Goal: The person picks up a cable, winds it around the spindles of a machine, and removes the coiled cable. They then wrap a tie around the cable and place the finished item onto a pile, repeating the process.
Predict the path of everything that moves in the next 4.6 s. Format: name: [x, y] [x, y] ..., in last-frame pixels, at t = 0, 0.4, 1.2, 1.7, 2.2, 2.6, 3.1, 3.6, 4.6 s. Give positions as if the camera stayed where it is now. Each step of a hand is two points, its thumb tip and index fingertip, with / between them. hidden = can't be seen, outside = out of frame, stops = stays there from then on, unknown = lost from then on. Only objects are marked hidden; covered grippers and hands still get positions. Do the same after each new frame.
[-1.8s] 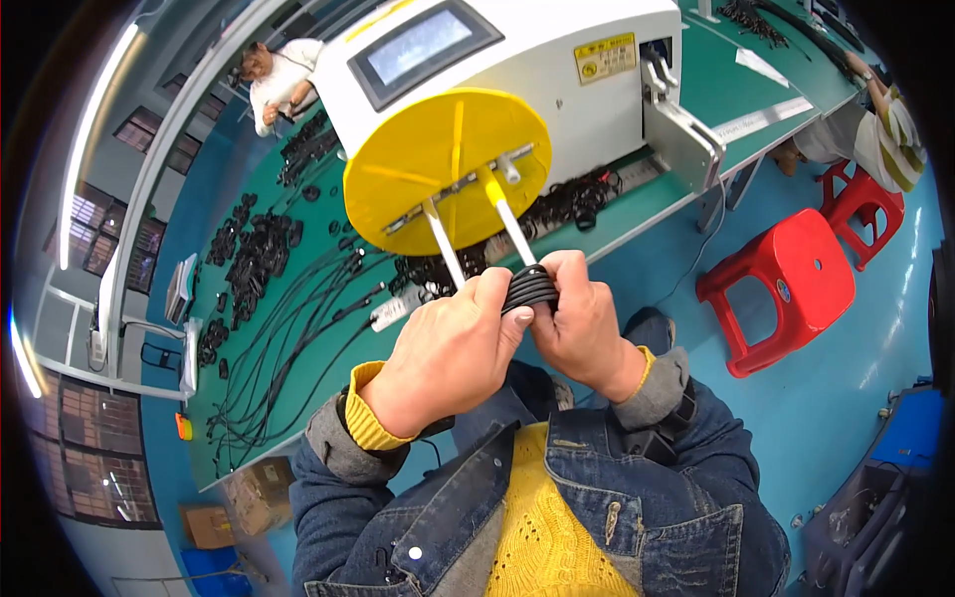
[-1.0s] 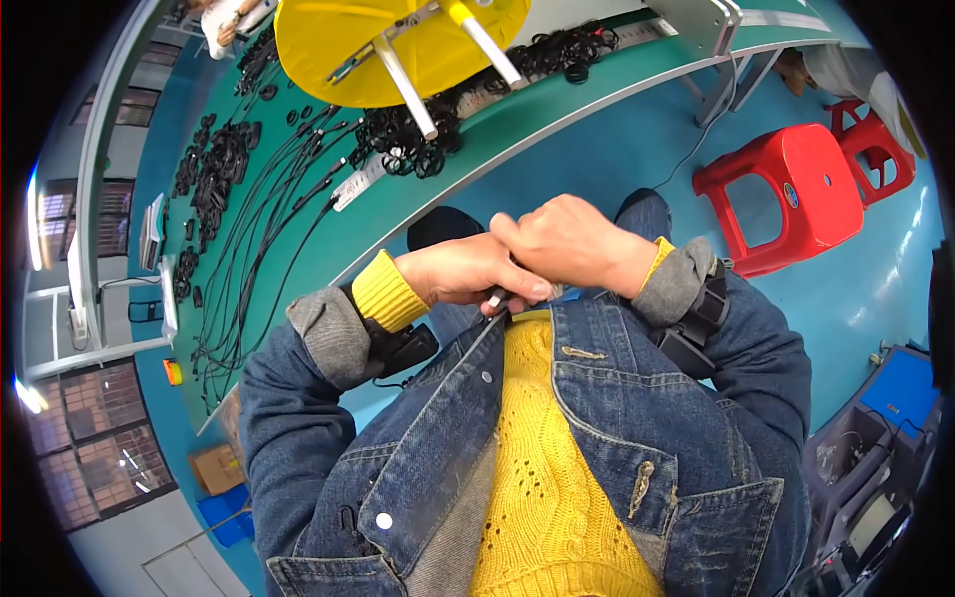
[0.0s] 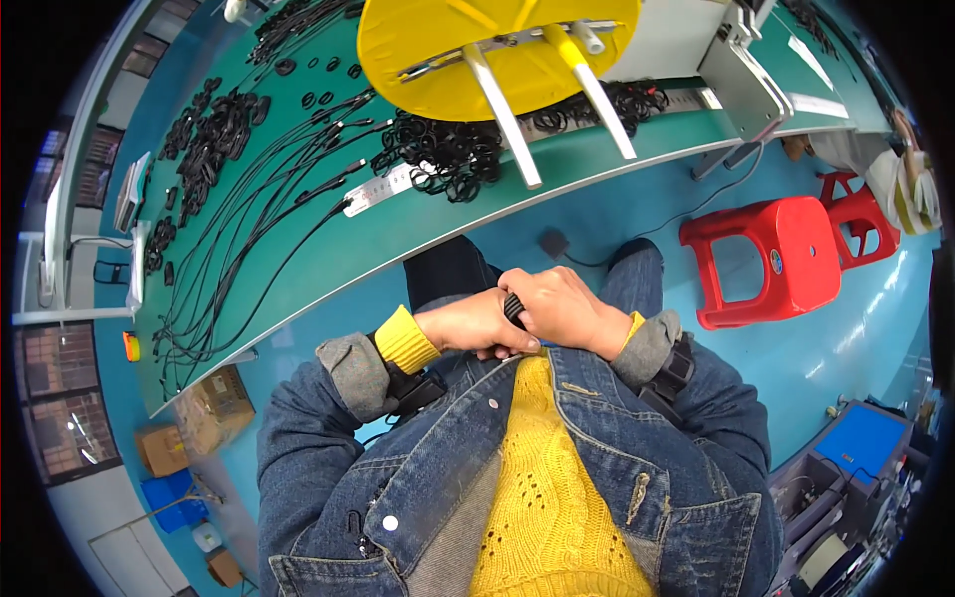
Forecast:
black cable: [513, 310] [487, 291] [397, 178] [452, 173] [499, 149] [474, 186] [456, 225] [507, 256] hidden
black elastic tie: hidden hidden hidden hidden [579, 142] [544, 183] [505, 255] [508, 293] hidden
left hand: [534, 342]/[518, 342] [513, 309]/[501, 313] [433, 166]/[434, 165] [473, 175]/[464, 170] [512, 152]/[502, 132] [500, 179]/[490, 165] [492, 236]/[491, 236] [529, 283]/[520, 242] [219, 194]/[228, 192]
right hand: [515, 307]/[517, 289] [509, 286]/[500, 270] [503, 153]/[499, 155] [479, 161]/[482, 168] [589, 133]/[584, 145] [555, 171]/[553, 185] [516, 276]/[504, 287] [507, 294]/[493, 237] [501, 302]/[513, 291]

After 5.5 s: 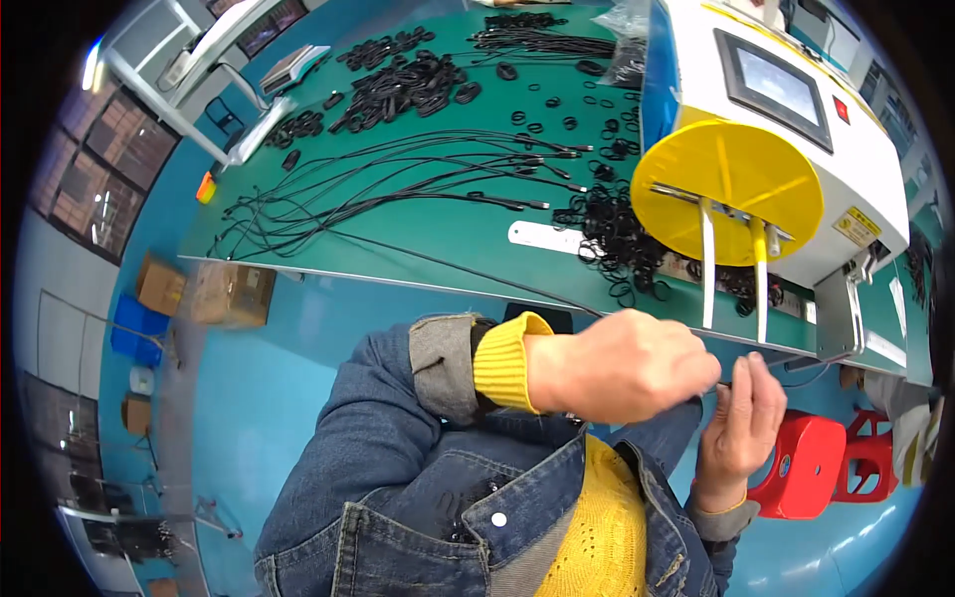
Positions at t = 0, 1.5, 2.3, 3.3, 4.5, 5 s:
black cable: [500, 281] [601, 184] [764, 272] [753, 279] [621, 406] [614, 395]
left hand: [677, 379]/[691, 368] [664, 220]/[671, 202] [706, 266]/[721, 242] [708, 271]/[709, 237] [636, 418]/[623, 416] [633, 395]/[604, 411]
right hand: [722, 380]/[738, 357] [712, 354]/[709, 360] [713, 340]/[711, 345] [695, 280]/[750, 246] [629, 388]/[641, 381] [614, 379]/[613, 373]

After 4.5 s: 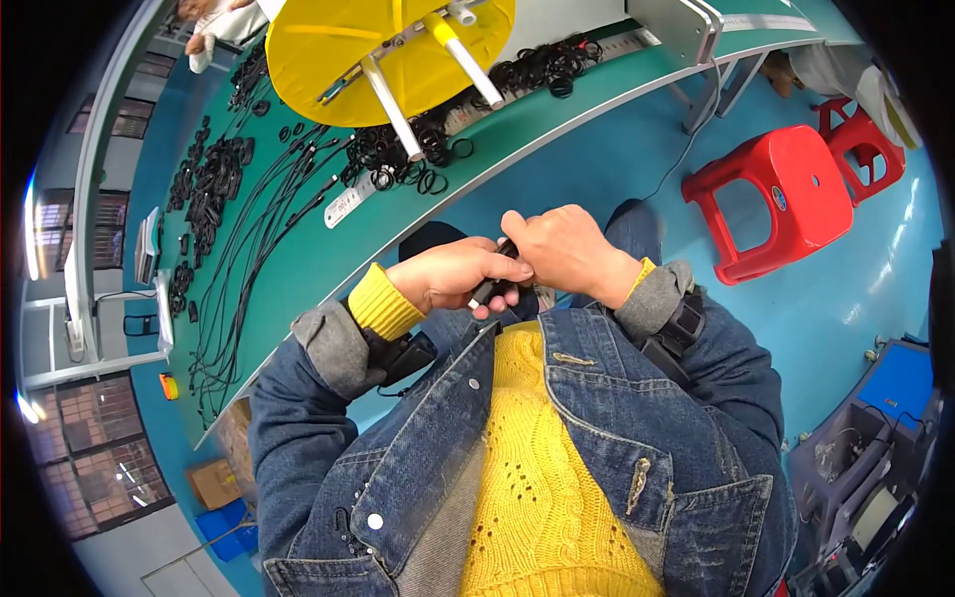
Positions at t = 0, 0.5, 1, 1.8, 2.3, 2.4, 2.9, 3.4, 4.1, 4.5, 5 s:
black cable: [497, 273] [491, 269] [495, 270] [493, 268] [444, 242] [438, 234] [440, 221] [488, 255] [491, 260] [499, 233] [495, 258]
black elastic tie: hidden hidden hidden hidden hidden hidden [468, 228] [493, 230] [498, 246] [500, 230] hidden
left hand: [534, 271]/[530, 277] [517, 252]/[509, 286] [518, 273]/[517, 298] [514, 275]/[506, 293] [464, 241]/[476, 248] [453, 227]/[467, 235] [471, 223]/[468, 236] [513, 274]/[509, 276] [500, 267]/[521, 266] [481, 241]/[489, 234] [510, 272]/[519, 290]
right hand: [520, 248]/[522, 232] [501, 250]/[497, 246] [508, 258]/[496, 248] [507, 262]/[509, 252] [468, 176]/[463, 157] [471, 160]/[471, 145] [478, 228]/[481, 240] [512, 242]/[504, 221] [510, 253]/[515, 235] [525, 223]/[530, 212] [508, 244]/[513, 231]

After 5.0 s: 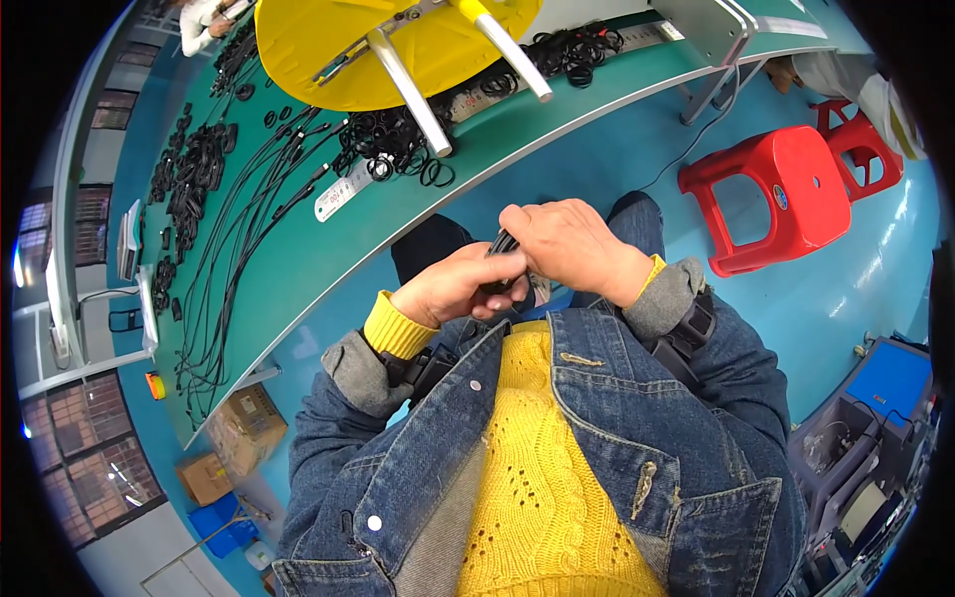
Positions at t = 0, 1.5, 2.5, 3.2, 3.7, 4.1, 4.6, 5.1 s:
black cable: hidden hidden hidden [169, 260] [261, 238] [279, 223] [284, 266] [274, 287]
left hand: [523, 273]/[530, 291] [526, 278]/[518, 282] [227, 224]/[217, 214] [173, 218]/[174, 211] [364, 214]/[369, 196] [421, 168]/[428, 127] [396, 59]/[392, 45] [385, 59]/[380, 40]
right hand: [517, 240]/[523, 227] [514, 260]/[500, 242] [495, 283]/[509, 282] [506, 266]/[504, 247] [654, 217]/[669, 153] [629, 197]/[621, 166] [510, 39]/[519, 30] [589, 114]/[602, 123]

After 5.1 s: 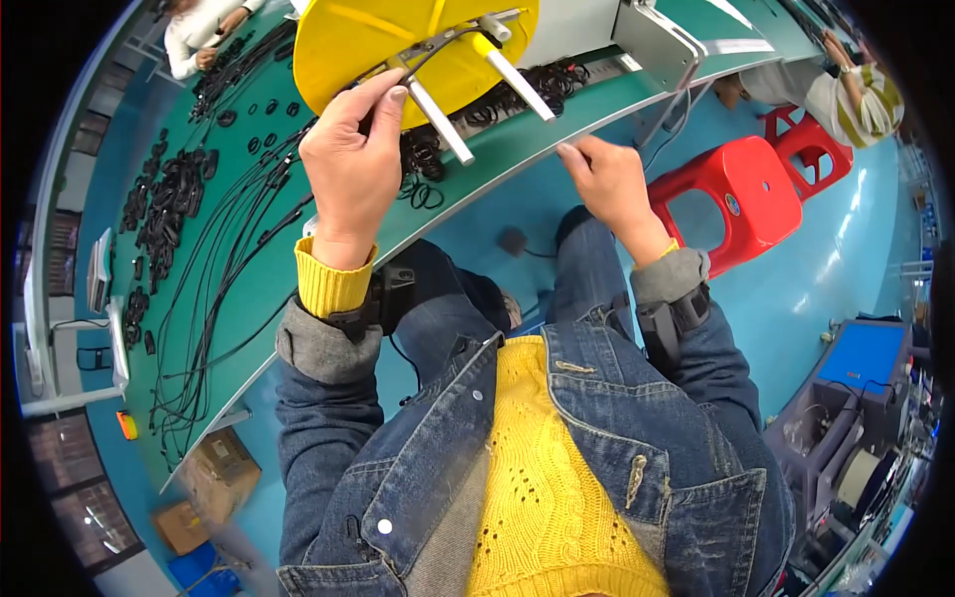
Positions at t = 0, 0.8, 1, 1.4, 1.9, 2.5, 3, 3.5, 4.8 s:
black cable: [284, 306] [392, 114] [422, 95] [473, 72] [463, 97] [474, 92] [540, 195] [509, 276] [419, 272]
left hand: [400, 94]/[396, 76] [383, 136]/[375, 112] [392, 143]/[384, 117] [449, 107]/[447, 77] [435, 113]/[415, 65] [461, 112]/[447, 78] [532, 221]/[517, 190] [541, 246]/[545, 265] [439, 268]/[448, 278]
right hand: [563, 148]/[574, 156] [565, 211]/[570, 214] [564, 210]/[571, 214] [551, 182]/[557, 179] [465, 134]/[506, 33] [467, 116]/[496, 52] [533, 187]/[545, 156] [508, 260]/[515, 241] [445, 212]/[438, 199]

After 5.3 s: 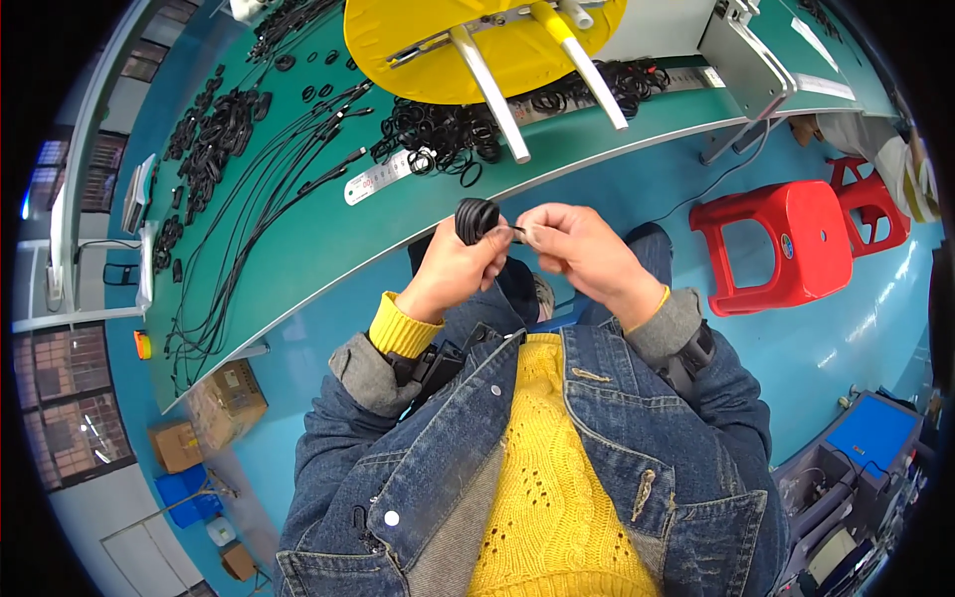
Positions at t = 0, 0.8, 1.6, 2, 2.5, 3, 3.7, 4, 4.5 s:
black cable: [476, 222] [523, 250] [514, 254] [505, 269] [427, 264] hidden hidden hidden hidden
black cable: hidden hidden hidden hidden hidden hidden [196, 164] [288, 189] [398, 99]
black elastic tie: [515, 230] [533, 281] [510, 256] [498, 244] hidden hidden hidden hidden hidden
left hand: [505, 223]/[503, 230] [542, 271]/[537, 232] [547, 296]/[554, 274] [533, 283]/[540, 281] [446, 267]/[438, 288] [270, 195]/[260, 192] [199, 148]/[197, 141] [312, 181]/[310, 150] [461, 102]/[461, 70]
right hand: [528, 230]/[524, 243] [538, 283]/[522, 219] [497, 241]/[532, 240] [487, 232]/[520, 237] [571, 273]/[581, 286] [572, 279]/[579, 289] [574, 274]/[578, 284] [579, 247]/[593, 197] [625, 98]/[628, 58]

